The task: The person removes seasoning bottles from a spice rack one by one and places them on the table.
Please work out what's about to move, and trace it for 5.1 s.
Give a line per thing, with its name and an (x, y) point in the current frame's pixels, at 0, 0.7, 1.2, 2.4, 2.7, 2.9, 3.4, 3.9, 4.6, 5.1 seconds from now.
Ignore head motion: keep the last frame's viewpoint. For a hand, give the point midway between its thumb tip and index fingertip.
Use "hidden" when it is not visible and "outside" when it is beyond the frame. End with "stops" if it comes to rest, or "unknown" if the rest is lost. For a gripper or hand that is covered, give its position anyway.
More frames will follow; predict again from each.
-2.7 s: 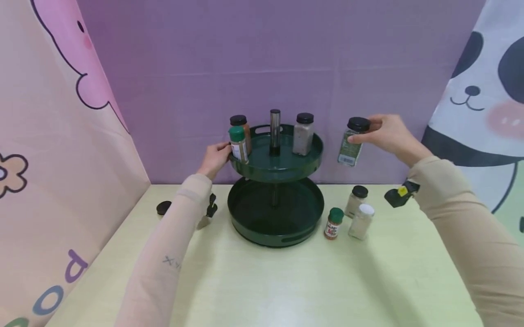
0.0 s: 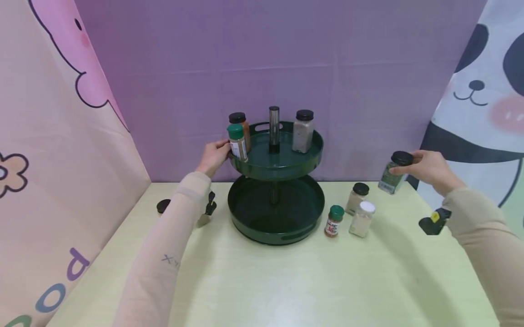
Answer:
black-capped jar of green herbs: hidden (395, 181) (395, 186) (393, 197) (392, 198) (391, 200) (390, 203) (389, 205) (389, 209) (387, 211)

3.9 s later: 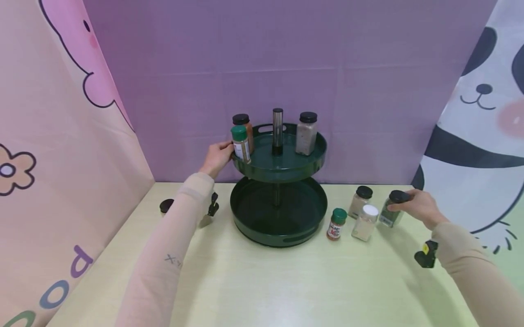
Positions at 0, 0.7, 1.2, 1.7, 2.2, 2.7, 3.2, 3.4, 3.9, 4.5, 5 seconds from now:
black-capped jar of green herbs: (393, 209) (393, 213) (391, 215) (390, 216) stops
right hand: (394, 203) (395, 205) (392, 207) (393, 209) (395, 210) (396, 209) (394, 206) (395, 203) (393, 196) (391, 185) (384, 175)

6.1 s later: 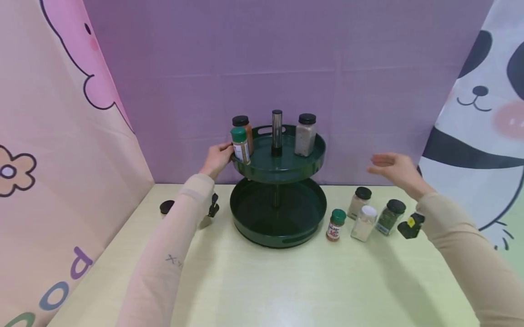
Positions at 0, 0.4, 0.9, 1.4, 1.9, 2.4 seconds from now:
right hand: (370, 161) (360, 154) (353, 147) (345, 135) (335, 128) (318, 123)

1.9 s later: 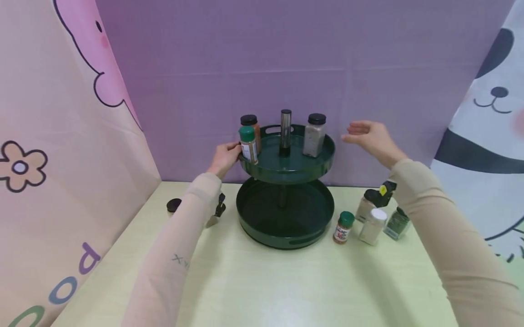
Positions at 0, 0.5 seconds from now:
right hand: (346, 128) (328, 123)

